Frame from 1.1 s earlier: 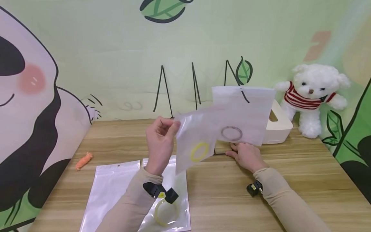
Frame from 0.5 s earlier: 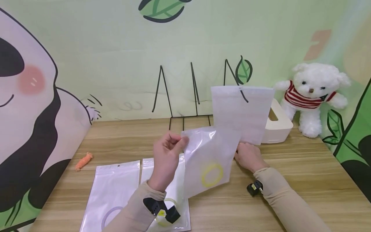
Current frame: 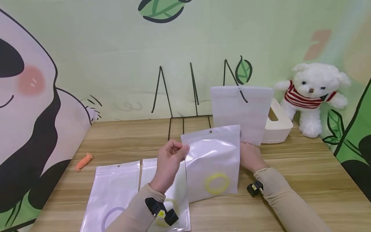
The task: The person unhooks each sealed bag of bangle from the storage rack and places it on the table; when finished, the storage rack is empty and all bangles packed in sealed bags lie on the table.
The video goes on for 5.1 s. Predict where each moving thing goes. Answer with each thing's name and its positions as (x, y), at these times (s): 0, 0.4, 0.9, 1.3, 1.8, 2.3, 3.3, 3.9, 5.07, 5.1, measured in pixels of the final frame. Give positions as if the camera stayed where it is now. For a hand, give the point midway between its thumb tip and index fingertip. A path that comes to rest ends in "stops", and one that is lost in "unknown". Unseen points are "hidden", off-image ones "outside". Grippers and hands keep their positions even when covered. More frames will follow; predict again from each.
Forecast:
sealed bag with yellow bangle: (212, 163) (212, 170) (212, 178) (214, 186) (214, 190) (215, 193) (216, 197) stops
left hand: (185, 146) (184, 149) (185, 152) (187, 156) (188, 160) (188, 165) (188, 170) (186, 165) (172, 145) (172, 145)
right hand: (231, 150) (230, 151) (224, 145) stops

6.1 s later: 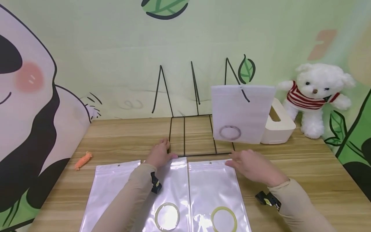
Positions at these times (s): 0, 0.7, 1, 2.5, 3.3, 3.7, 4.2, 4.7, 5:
sealed bag with dark purple bangle: (242, 114) (242, 114) (242, 114) (244, 119) (247, 124) (252, 129) (256, 134) (272, 145) (277, 158)
right hand: (221, 156) (253, 125) (259, 111) (259, 103) (264, 105) (270, 108) (278, 113) (297, 119) (301, 127)

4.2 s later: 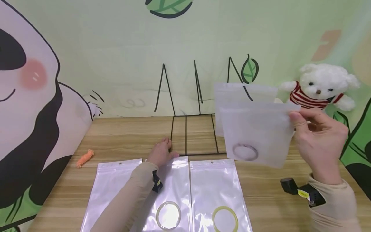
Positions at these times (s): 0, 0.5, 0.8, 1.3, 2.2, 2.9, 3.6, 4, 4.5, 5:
sealed bag with dark purple bangle: (258, 134) (275, 145) (279, 158) (284, 174) (284, 173) (284, 184) (277, 192) (275, 193) stops
right hand: (281, 113) (301, 120) (305, 128) (306, 144) (303, 138) (294, 144) (280, 154) (278, 155) (276, 157) (276, 159)

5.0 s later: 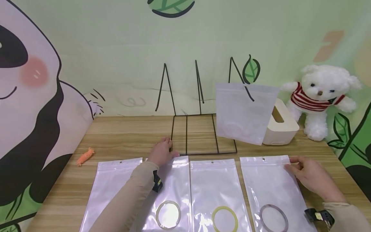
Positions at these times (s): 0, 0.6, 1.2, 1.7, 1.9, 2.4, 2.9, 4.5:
sealed bag with clear white bangle: (246, 113) (246, 113) (246, 113) (246, 113) (246, 113) (246, 114) (247, 115) (255, 128)
right hand: (277, 160) (279, 142) (284, 107) (268, 98) (267, 96) (265, 96) (264, 97) (273, 103)

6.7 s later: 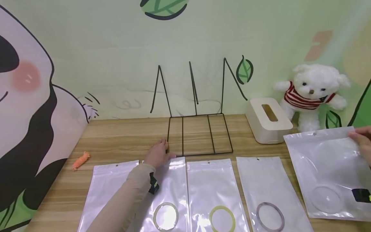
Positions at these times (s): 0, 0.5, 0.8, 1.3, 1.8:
sealed bag with clear white bangle: (332, 174) (327, 187) (325, 190) (323, 191) (320, 193)
right hand: (335, 130) (325, 142) (324, 147) (322, 149) (318, 152)

